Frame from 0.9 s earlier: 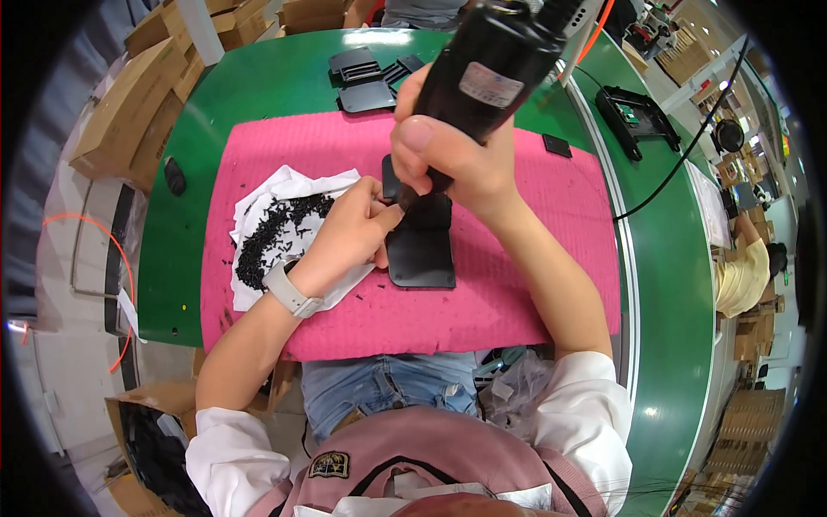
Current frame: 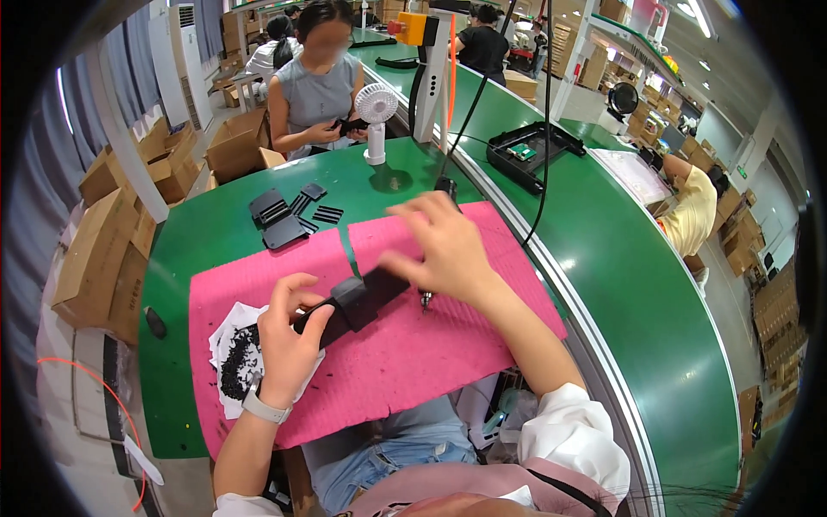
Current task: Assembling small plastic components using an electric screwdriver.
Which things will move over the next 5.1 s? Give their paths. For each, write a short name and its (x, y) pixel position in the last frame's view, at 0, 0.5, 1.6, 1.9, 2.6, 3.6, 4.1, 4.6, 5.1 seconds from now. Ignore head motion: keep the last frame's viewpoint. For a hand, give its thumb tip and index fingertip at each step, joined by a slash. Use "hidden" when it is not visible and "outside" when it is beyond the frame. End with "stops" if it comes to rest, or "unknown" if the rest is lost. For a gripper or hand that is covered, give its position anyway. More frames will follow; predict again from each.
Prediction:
black hinged plastic stand: (351, 304) (293, 297) outside hidden hidden hidden hidden hidden hidden
black hinged plastic stand: (277, 218) (277, 218) (277, 218) (277, 218) (272, 208) (260, 297) (274, 309) (275, 311) (354, 312)
small black plastic cover plate: hidden hidden hidden hidden hidden hidden (277, 311) (278, 304) (352, 306)
left hand: (325, 309)/(312, 283) (286, 305)/(301, 286) outside outside (211, 285)/(209, 274) (236, 290)/(246, 282) (248, 299)/(262, 288) (255, 297)/(268, 284) (264, 345)/(257, 329)
right hand: (387, 256)/(399, 205) (315, 334)/(327, 304) (356, 291)/(355, 293) (338, 308)/(340, 306) (271, 233)/(285, 200) (337, 222)/(347, 208) (300, 320)/(293, 300) (298, 312)/(288, 293) (378, 314)/(371, 295)

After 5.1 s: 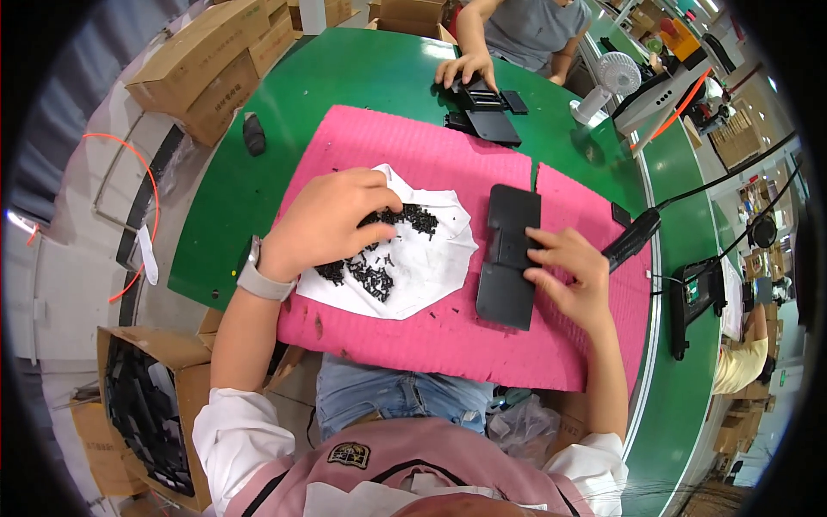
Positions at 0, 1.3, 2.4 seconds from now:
black electric screwdriver: (629, 242) (618, 154) (676, 205)
left hand: (388, 231)/(390, 209) (425, 158)/(426, 168) (477, 208)/(474, 216)
right hand: (531, 274)/(539, 253) (644, 118)/(605, 88) (699, 183)/(651, 139)

